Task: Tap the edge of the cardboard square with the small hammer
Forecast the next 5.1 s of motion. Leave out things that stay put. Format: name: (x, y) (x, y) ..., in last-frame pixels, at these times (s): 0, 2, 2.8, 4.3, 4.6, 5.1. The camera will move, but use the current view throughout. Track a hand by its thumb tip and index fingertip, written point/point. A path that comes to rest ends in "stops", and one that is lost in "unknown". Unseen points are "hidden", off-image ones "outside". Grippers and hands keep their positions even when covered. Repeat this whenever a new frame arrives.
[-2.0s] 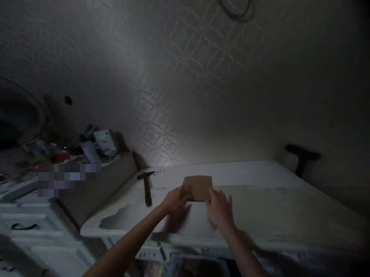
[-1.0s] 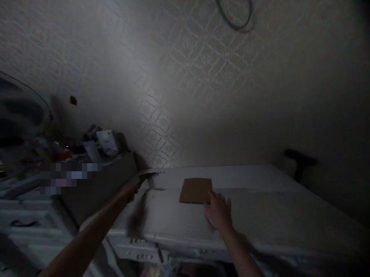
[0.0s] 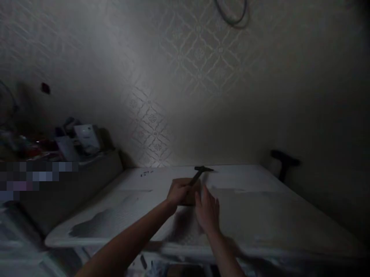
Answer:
small hammer: hidden (213, 185) (221, 191) stops
right hand: (199, 194)/(203, 185) (216, 200)/(214, 191) (187, 188)/(189, 184) (188, 190)/(189, 185) (186, 188)/(188, 184) (201, 182)/(202, 176)

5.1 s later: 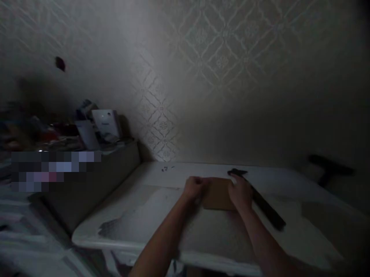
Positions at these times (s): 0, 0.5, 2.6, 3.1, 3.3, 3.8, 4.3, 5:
small hammer: (256, 196) (253, 193) (222, 170) (215, 181) stops
brown cardboard square: (218, 193) (220, 193) (211, 180) stops
left hand: (207, 184)/(207, 187) (208, 188)/(207, 192) (204, 188)/(202, 180) (200, 186)/(196, 176) stops
right hand: (231, 182)/(230, 175) (243, 187)/(245, 180) (219, 181)/(219, 169) (212, 191)/(208, 178) (212, 193)/(207, 179) (214, 196)/(207, 181) unknown

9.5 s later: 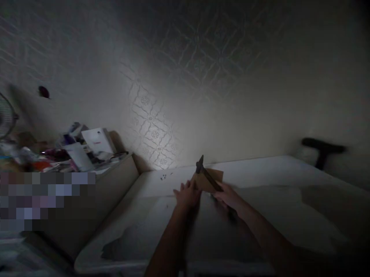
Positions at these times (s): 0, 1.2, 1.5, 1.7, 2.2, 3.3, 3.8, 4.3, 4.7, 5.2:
left hand: (201, 190)/(195, 180) (200, 190)/(195, 180) (200, 190)/(195, 180) (200, 190)/(195, 179) (200, 190)/(195, 180) (202, 191)/(202, 188) stops

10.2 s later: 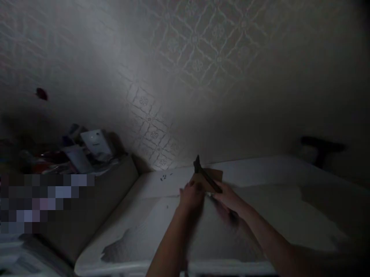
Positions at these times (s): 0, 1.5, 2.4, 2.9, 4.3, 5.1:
small hammer: (212, 183) (212, 180) (211, 183) (212, 184) (232, 184) (241, 181)
right hand: (212, 196)/(204, 182) (211, 193)/(205, 181) (210, 195)/(203, 183) (210, 195)/(206, 186) (225, 185)/(227, 185) (245, 189)/(240, 184)

